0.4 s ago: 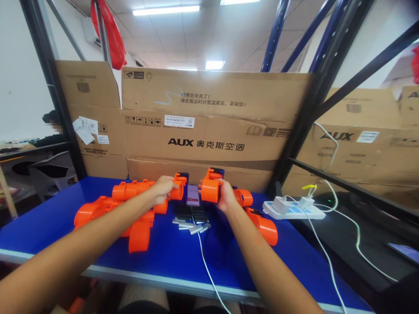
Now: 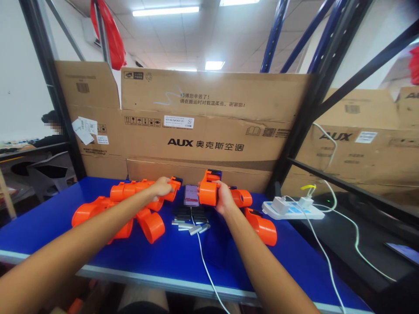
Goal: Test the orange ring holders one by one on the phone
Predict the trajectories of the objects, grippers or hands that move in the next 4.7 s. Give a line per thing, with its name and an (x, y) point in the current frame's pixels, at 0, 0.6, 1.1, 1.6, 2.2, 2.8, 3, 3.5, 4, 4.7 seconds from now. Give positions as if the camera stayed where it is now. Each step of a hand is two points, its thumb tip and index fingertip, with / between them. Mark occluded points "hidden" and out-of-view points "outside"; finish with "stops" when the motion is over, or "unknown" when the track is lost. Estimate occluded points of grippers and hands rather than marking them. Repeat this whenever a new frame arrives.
orange ring holder: (208, 191) (208, 194) (210, 196) (210, 199) (206, 211) (191, 224) (195, 224) (194, 227) (196, 227) (192, 223)
orange ring holder: (151, 226) (151, 226) (151, 226) (130, 220) stops
right hand: (212, 181)/(209, 180) (211, 184)/(206, 182) (212, 185)/(207, 185) (213, 187)/(210, 186) (208, 191)/(205, 187) (202, 204)/(202, 209) (203, 206)/(203, 210) (203, 207)/(207, 212) (205, 205)/(207, 213) (203, 204)/(203, 209)

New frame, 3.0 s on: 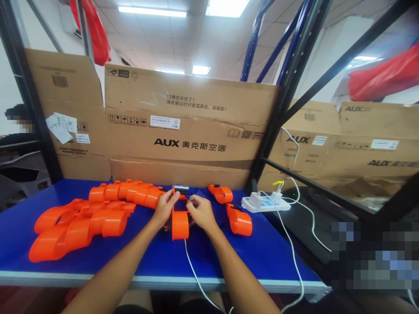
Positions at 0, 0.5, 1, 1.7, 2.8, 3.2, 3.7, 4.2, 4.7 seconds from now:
orange ring holder: (180, 221) (179, 223) (181, 223) (177, 219) (172, 228) (173, 229) (175, 228) (176, 233) (173, 225)
blue cloth: (202, 195) (201, 196) (202, 197) (202, 197) (202, 205) (201, 203) (189, 202) stops
right hand: (188, 203)/(188, 207) (188, 204)/(191, 208) (189, 202)/(191, 209) (188, 201)/(188, 206) (206, 215)/(207, 214) (201, 212)/(203, 212) (182, 202)/(181, 192) (185, 206)/(181, 198) (183, 205)/(180, 193)

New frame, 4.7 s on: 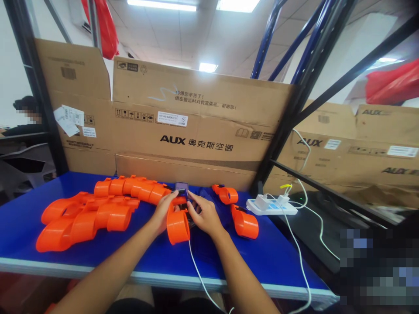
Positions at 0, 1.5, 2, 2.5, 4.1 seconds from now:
orange ring holder: (178, 223) (179, 233) (172, 221) stops
blue cloth: (194, 203) (195, 206) (204, 213) (205, 208) (203, 233)
left hand: (179, 191)/(179, 198) (184, 196)/(184, 199) (170, 188)/(169, 200) (173, 189)/(171, 199) (167, 187)/(167, 196)
right hand: (189, 204)/(186, 192) (190, 206)/(189, 195) (203, 194)/(202, 194) (215, 185)/(215, 186) (193, 205)/(191, 201)

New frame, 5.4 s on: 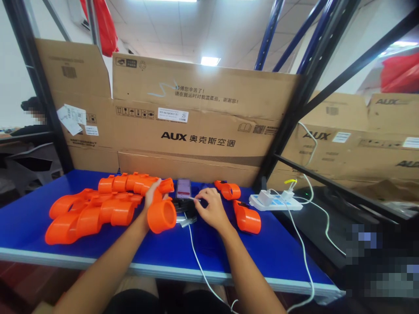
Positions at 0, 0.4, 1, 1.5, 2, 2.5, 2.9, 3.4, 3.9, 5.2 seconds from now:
orange ring holder: hidden (172, 216) (203, 187) (199, 190) (184, 178) (162, 189) stops
orange ring holder: (160, 188) (160, 188) (160, 188) (163, 188) (142, 176) (145, 174) (165, 185) (190, 209) (179, 218) (182, 220)
blue cloth: (204, 230) (204, 230) (204, 230) (204, 230) (204, 230) (204, 230) (204, 230) (204, 230) (204, 230) (206, 192)
right hand: (195, 200)/(195, 201) (187, 208)/(185, 201) (208, 190)/(206, 178) (206, 190)/(202, 180) (190, 172)/(186, 175) (168, 176)/(167, 182) (183, 173)/(181, 171) (192, 189)/(188, 184) (188, 196)/(190, 200) (191, 198)/(192, 207)

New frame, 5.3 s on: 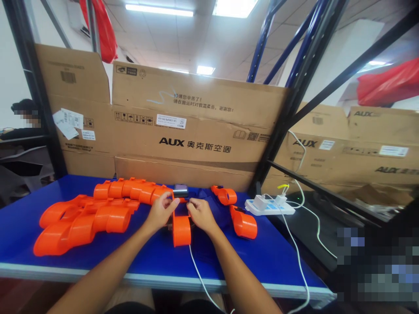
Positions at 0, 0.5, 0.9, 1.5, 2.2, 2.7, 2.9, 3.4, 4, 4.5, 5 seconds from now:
orange ring holder: (181, 227) (173, 228) (166, 222) (166, 227) (176, 234) (178, 240) (179, 241) (177, 238) (183, 234) (181, 236) (172, 236)
blue cloth: (204, 197) (203, 197) (199, 200) (204, 226) (195, 212) (193, 211) stops
left hand: (179, 199)/(177, 196) (173, 194)/(175, 197) (164, 189)/(165, 198) (169, 193)/(171, 200) (180, 201)/(180, 201) (183, 203)/(182, 205) (182, 203)/(182, 206) (180, 199)/(181, 202) (182, 202)/(183, 206) (183, 204)/(184, 206) (179, 200)/(180, 204)
right hand: (190, 204)/(191, 212) (188, 204)/(192, 211) (206, 188)/(204, 193) (207, 206)/(207, 210) (188, 210)/(188, 196) (187, 211)/(183, 202) (187, 211)/(182, 202) (187, 211)/(184, 196) (189, 212)/(186, 197) stops

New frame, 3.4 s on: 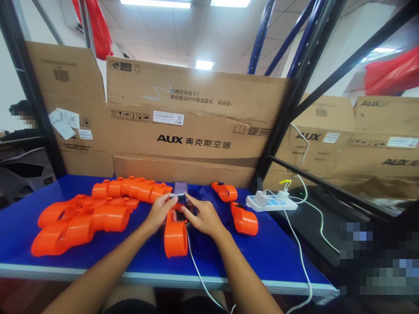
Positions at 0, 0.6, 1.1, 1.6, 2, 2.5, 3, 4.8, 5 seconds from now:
orange ring holder: (175, 235) (182, 232) (180, 234) (170, 234) (171, 238) (173, 239) (165, 241) (160, 222) (161, 223)
blue cloth: (192, 208) (191, 207) (190, 207) (190, 207) (191, 208) (192, 209) (199, 213) (205, 237) (205, 237)
left hand: (177, 197)/(179, 199) (180, 199)/(181, 203) (181, 201)/(182, 204) (177, 198)/(178, 201) (179, 200)/(179, 204) (179, 201)/(180, 205) (179, 203)/(180, 206) (157, 183)/(165, 197) (159, 186)/(166, 197)
right hand: (185, 208)/(182, 193) (187, 210)/(184, 194) (184, 211)/(184, 198) (184, 209)/(184, 197) (185, 210)/(182, 201) (186, 210)/(183, 201) (194, 204)/(188, 201) (187, 203)/(183, 198) (185, 205)/(182, 201)

